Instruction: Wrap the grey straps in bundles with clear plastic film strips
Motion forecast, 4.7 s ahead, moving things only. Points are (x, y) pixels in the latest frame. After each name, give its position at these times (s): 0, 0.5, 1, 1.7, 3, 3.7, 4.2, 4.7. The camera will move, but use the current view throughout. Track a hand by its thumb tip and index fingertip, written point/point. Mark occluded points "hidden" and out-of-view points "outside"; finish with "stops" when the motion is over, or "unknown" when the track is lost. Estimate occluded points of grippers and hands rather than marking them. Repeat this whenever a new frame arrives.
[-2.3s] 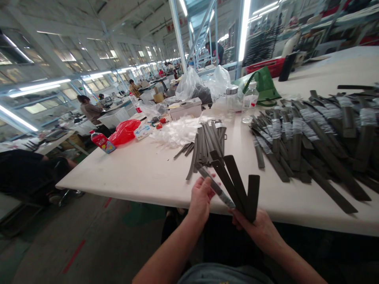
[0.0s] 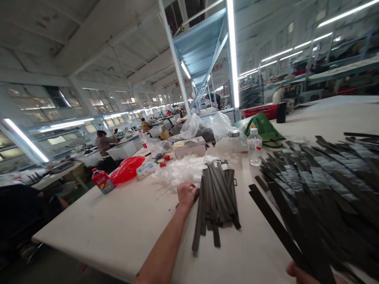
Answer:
bunch of dark grey straps: hidden (283, 250) (228, 239) (223, 241) outside outside outside outside
clear plastic film strip: hidden (214, 218) outside outside (198, 248) (201, 247) (202, 239) (201, 235)
left hand: (197, 187)/(196, 188) (200, 228)/(201, 237) outside outside (201, 248)/(203, 256) (208, 250)/(213, 255) (199, 236)/(203, 239) (203, 241)/(208, 242)

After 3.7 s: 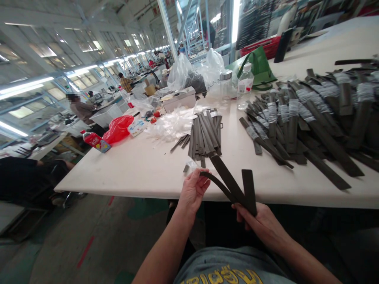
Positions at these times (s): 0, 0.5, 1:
bunch of dark grey straps: (238, 192) (237, 193) (230, 193)
left hand: (197, 167)/(201, 170) (190, 162)/(194, 163) (194, 164)/(197, 165)

